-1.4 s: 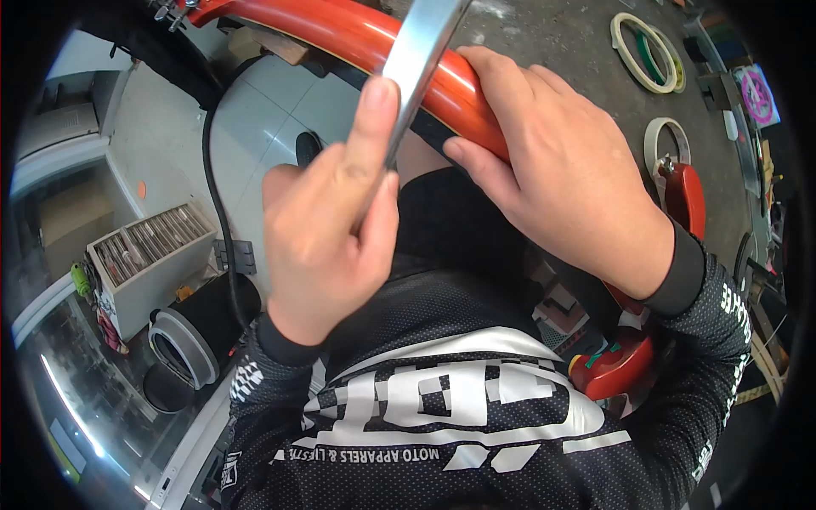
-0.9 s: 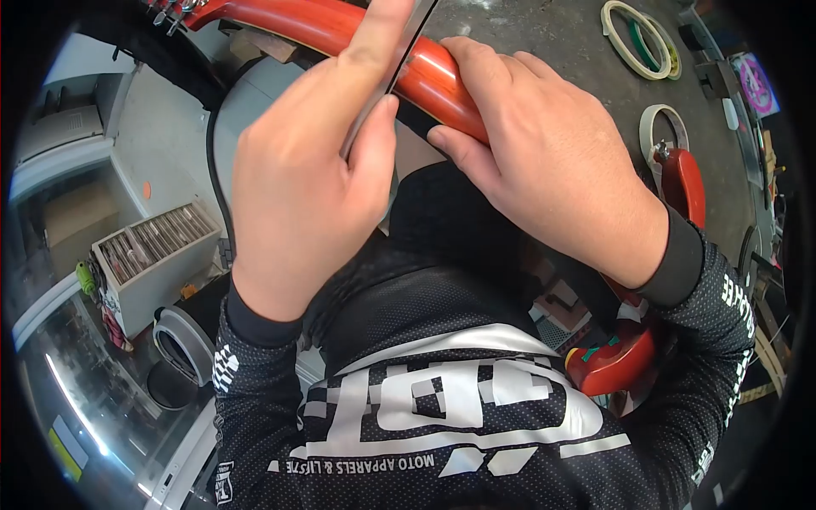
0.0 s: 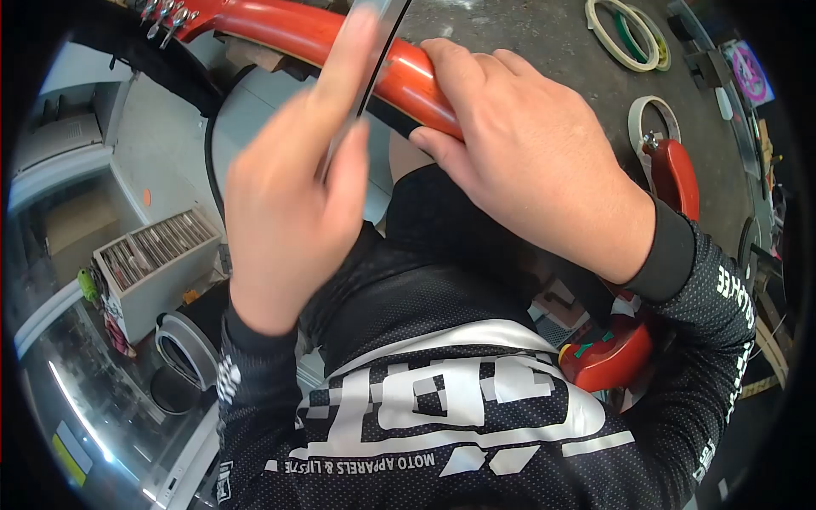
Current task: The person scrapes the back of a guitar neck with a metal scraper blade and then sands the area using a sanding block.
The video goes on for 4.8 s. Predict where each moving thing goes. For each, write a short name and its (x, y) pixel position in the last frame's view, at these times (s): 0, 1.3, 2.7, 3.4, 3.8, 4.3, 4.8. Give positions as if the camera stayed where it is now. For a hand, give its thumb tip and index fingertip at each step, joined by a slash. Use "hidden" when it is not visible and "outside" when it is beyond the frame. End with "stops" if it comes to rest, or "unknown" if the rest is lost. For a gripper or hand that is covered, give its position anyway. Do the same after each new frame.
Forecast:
long metal sanding block: (367, 61) (343, 135) (347, 87) (351, 88) (346, 80) (343, 87) (344, 72)
left hand: (346, 140)/(362, 34) (349, 195)/(304, 138) (342, 148)/(308, 56) (345, 148)/(321, 53) (355, 136)/(308, 64) (363, 131)/(294, 66) (363, 113)/(289, 48)
right hand: (441, 134)/(440, 58) (439, 135)/(405, 40) (420, 134)/(421, 53) (422, 132)/(426, 55) (422, 133)/(426, 58) (417, 130)/(422, 52) (415, 130)/(421, 49)

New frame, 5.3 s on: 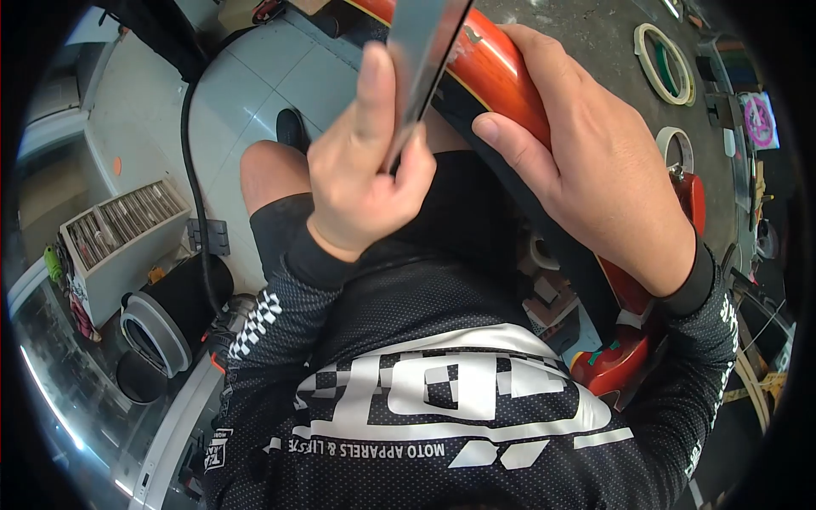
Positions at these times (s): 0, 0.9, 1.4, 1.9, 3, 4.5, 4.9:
long metal sanding block: (418, 57) (340, 19) (390, 14) outside (420, 46) (492, 4) (498, 2)
left hand: (409, 119)/(359, 18) (359, 61)/outside (379, 93)/outside (407, 92)/(383, 3) (399, 117)/(391, 26) (407, 102)/outside (407, 103)/outside
right hand: (485, 120)/(508, 36) (490, 118)/(482, 9) (517, 119)/(484, 61) (494, 127)/(507, 34) (490, 125)/(507, 29) (495, 132)/(538, 87) (499, 131)/(544, 90)

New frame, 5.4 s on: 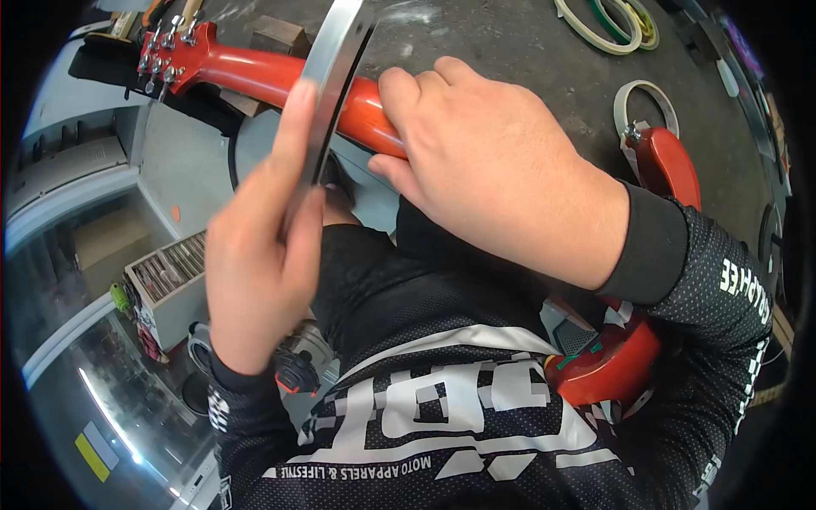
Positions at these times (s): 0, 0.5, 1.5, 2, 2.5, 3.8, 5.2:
long metal sanding block: (321, 102) (322, 68) (319, 64) (311, 125) (144, 123) (190, 179) (270, 136)
left hand: (302, 178)/(312, 72) (298, 136)/(311, 28) (296, 139)/(306, 30) (300, 196)/(299, 97) (132, 124)/(124, 72) (180, 199)/(165, 162) (289, 206)/(253, 159)
right hand: (393, 161)/(421, 110) (396, 156)/(425, 110) (396, 156)/(416, 110) (401, 162)/(410, 107) (387, 226)/(345, 191) (419, 141)/(332, 110) (396, 154)/(337, 96)

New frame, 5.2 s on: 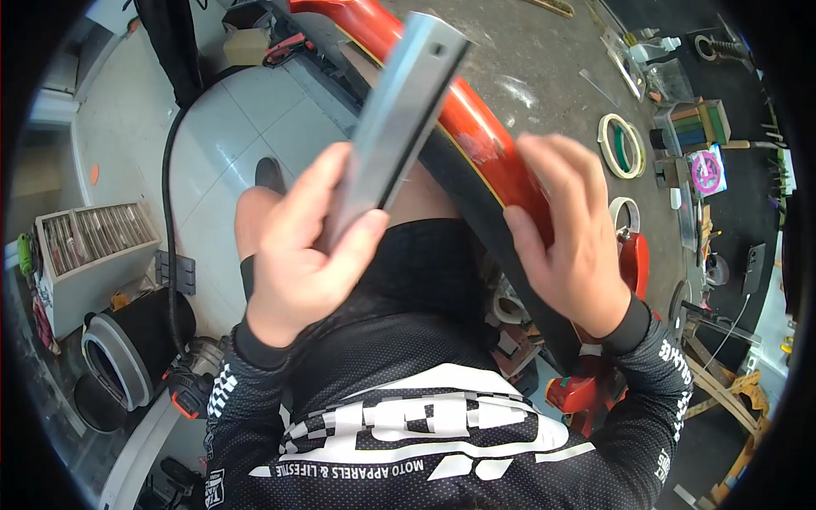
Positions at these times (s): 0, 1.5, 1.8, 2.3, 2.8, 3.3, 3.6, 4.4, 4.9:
long metal sanding block: (389, 134) (472, 123) (475, 113) (451, 163) (490, 126) (501, 141) (501, 147) (529, 133) (526, 137)
left hand: (374, 221)/(346, 147) (436, 181)/(473, 132) (437, 177)/(471, 129) (425, 195)/(464, 156) (437, 184)/(511, 125) (442, 197)/(517, 127) (446, 197)/(520, 123) (465, 179)/(538, 108) (465, 185)/(543, 113)
right hand: (516, 214)/(516, 152) (499, 209)/(513, 143) (498, 209)/(513, 143) (499, 207)/(516, 142) (500, 209)/(518, 146) (502, 210)/(515, 151) (504, 212)/(520, 154) (499, 216)/(525, 177) (501, 216)/(531, 185)

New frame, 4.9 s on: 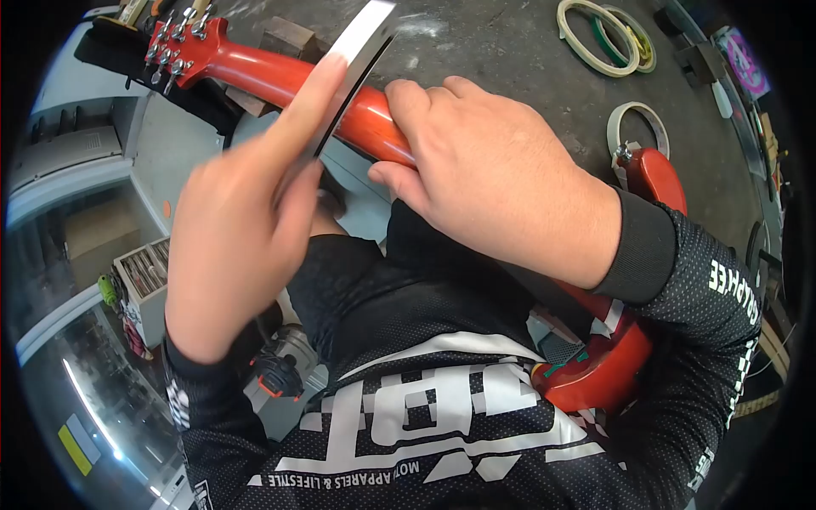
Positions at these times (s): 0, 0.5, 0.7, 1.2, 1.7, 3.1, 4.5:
long metal sanding block: (339, 87) (335, 90) (348, 69) (336, 100) (348, 50) (333, 68) (335, 89)
left hand: (296, 165)/(340, 53) (297, 161)/(340, 50) (308, 143)/(352, 37) (307, 140)/(349, 37) (342, 95)/outside (301, 142)/(334, 37) (311, 133)/(341, 36)
right hand: (395, 171)/(425, 124) (393, 171)/(427, 124) (390, 170)/(424, 123) (396, 165)/(428, 121) (395, 166)/(409, 110) (425, 184)/(417, 103) (427, 179)/(420, 106)

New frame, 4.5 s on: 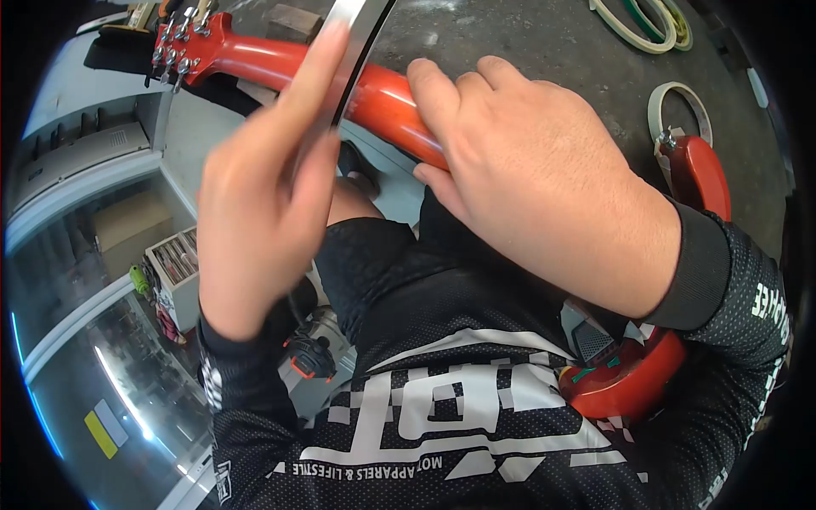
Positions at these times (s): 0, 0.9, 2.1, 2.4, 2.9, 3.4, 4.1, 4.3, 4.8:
long metal sanding block: (342, 74) (340, 60) (334, 68) (333, 78) (330, 99) (337, 68) (334, 76) (336, 102) (349, 78)
left hand: (321, 123)/(341, 16) (307, 128)/(333, 16) (312, 148)/(324, 38) (317, 151)/(321, 43) (312, 150)/(324, 45) (323, 139)/(332, 30) (326, 153)/(314, 51) (332, 180)/(318, 86) (330, 166)/(327, 66)

